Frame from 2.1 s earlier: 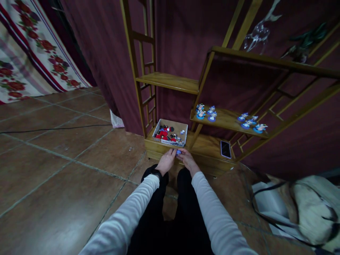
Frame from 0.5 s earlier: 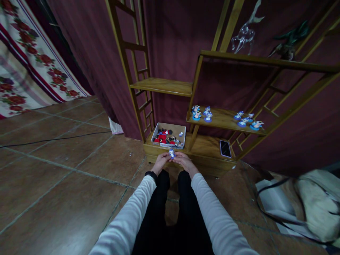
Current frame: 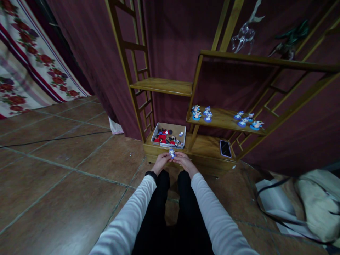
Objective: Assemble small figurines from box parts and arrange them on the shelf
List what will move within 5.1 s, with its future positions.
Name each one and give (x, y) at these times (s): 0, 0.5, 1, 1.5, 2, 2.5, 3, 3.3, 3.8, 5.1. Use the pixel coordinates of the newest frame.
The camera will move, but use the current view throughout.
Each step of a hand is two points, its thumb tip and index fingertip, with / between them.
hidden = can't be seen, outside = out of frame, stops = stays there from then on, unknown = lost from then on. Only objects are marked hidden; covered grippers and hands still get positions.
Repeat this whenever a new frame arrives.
small white figurine with purple base: (172, 154) (173, 153) (174, 154) (175, 155) (179, 154) (180, 155) (179, 154) (174, 155) (172, 155) (171, 156)
left hand: (173, 157)/(173, 157) (175, 159)/(173, 155) (176, 160)/(173, 156) (174, 160)/(175, 154) (174, 161)/(177, 153) (174, 161)/(179, 153) (173, 163)/(177, 153) (175, 160)/(175, 154) (173, 156)/(173, 155) (169, 151)/(172, 155)

